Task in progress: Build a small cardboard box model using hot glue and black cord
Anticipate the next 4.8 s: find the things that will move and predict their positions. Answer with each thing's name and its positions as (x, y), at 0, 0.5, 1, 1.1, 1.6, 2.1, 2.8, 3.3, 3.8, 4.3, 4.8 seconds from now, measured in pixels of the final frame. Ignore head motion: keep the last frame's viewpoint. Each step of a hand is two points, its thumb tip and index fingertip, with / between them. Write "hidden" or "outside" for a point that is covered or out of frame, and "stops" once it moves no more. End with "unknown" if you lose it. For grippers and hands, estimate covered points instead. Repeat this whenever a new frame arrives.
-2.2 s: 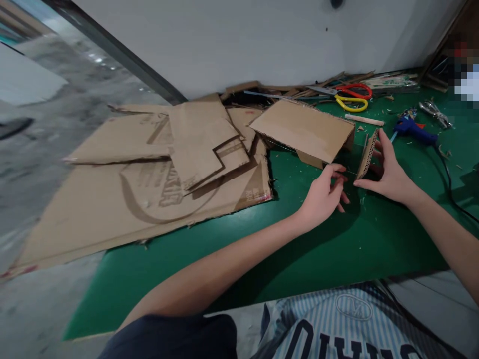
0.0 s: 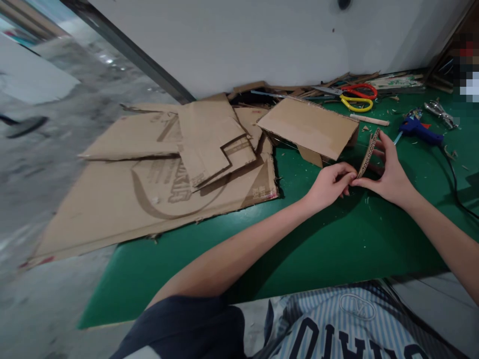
small cardboard panel: (368, 155) (369, 152) (368, 151) (368, 152) (368, 151) (367, 150) (366, 149) (365, 149) (364, 147) (360, 142) (350, 142)
left hand: (355, 174)/(354, 180) (350, 173)/(354, 173) (351, 172)/(355, 174) (351, 172)/(355, 174) (352, 173)/(357, 175) (353, 172)/(355, 168) (348, 172)/(354, 162) (283, 99)/(260, 72) (279, 119)/(276, 110) unknown
right hand: (350, 184)/(374, 127) (351, 182)/(375, 126) (350, 182)/(374, 127) (350, 182)/(374, 127) (349, 182)/(373, 128) (351, 179)/(374, 127) (350, 177)/(373, 127) (349, 176)/(372, 123) (346, 175)/(371, 122) (344, 170)/(367, 119) (336, 169)/(358, 118)

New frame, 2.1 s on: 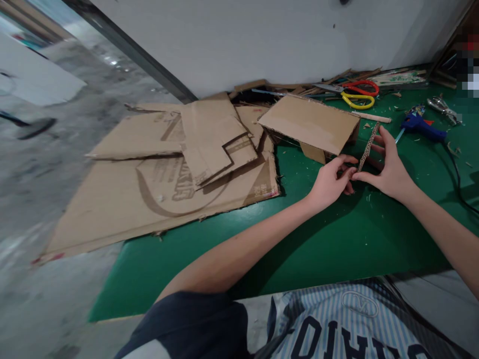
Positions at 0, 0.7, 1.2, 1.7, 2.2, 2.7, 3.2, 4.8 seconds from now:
small cardboard panel: (368, 148) (367, 146) (366, 146) (365, 144) (361, 140) (351, 140) (351, 140) hidden
left hand: (354, 170)/(356, 165) (349, 170)/(355, 160) (283, 97)/(260, 69) (280, 117)/(276, 108) unknown
right hand: (352, 177)/(375, 124) (351, 175)/(374, 124) (350, 174)/(373, 120) (347, 173)/(372, 119) (345, 168)/(368, 116) (337, 167)/(358, 116) (336, 166)/(357, 116) outside

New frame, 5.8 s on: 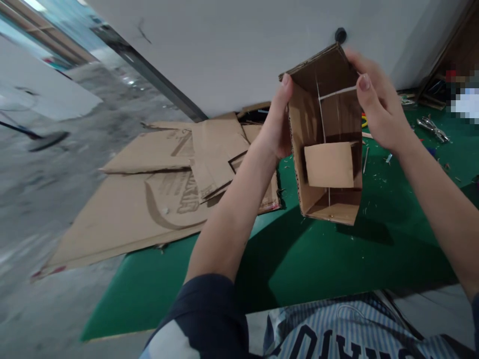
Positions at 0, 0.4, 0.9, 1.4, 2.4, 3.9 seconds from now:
cardboard box model: (326, 142) (325, 153) (318, 153) (312, 156) (325, 147) (320, 143)
small cardboard panel: (318, 72) (327, 92) (322, 88) (317, 90) (329, 93) (318, 92)
right hand: (351, 78)/(334, 58) (344, 102)/(342, 104) (347, 101)/(345, 101) (350, 106)/(337, 104) (363, 95)/(340, 89) (336, 168)/(352, 166)

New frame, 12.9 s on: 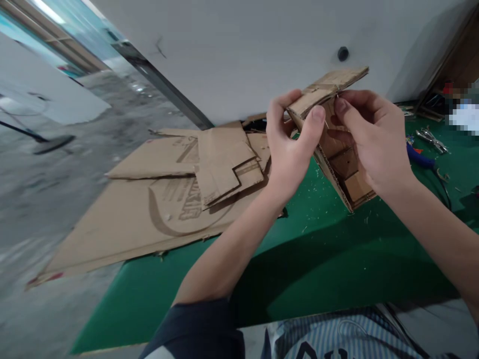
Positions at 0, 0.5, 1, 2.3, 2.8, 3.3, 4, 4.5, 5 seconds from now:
cardboard box model: (341, 145) (341, 151) (348, 156) (309, 188) (300, 212) (316, 213) stops
small cardboard panel: (328, 90) (331, 96) (319, 97) (325, 136) (333, 162) stops
left hand: (322, 104)/(304, 97) (322, 98)/(312, 105) (296, 96)/(317, 104) (308, 114)/(324, 136) unknown
right hand: (327, 85)/(332, 105) (332, 104)/(330, 104) (330, 112)/(325, 109) (336, 191)/(336, 179) (345, 167)/(337, 159) (337, 159)/(330, 156) (335, 161)/(326, 151) (335, 159)/(333, 157) (340, 159)/(331, 156)

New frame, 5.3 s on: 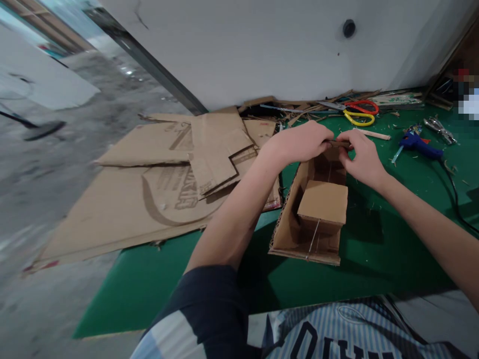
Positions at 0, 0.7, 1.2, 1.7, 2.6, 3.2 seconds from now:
right hand: (343, 151)/(335, 146) (336, 150)/(335, 142) (343, 151)/(344, 146) (334, 161)/(333, 149) (337, 160)/(333, 150) (345, 151)/(336, 149)

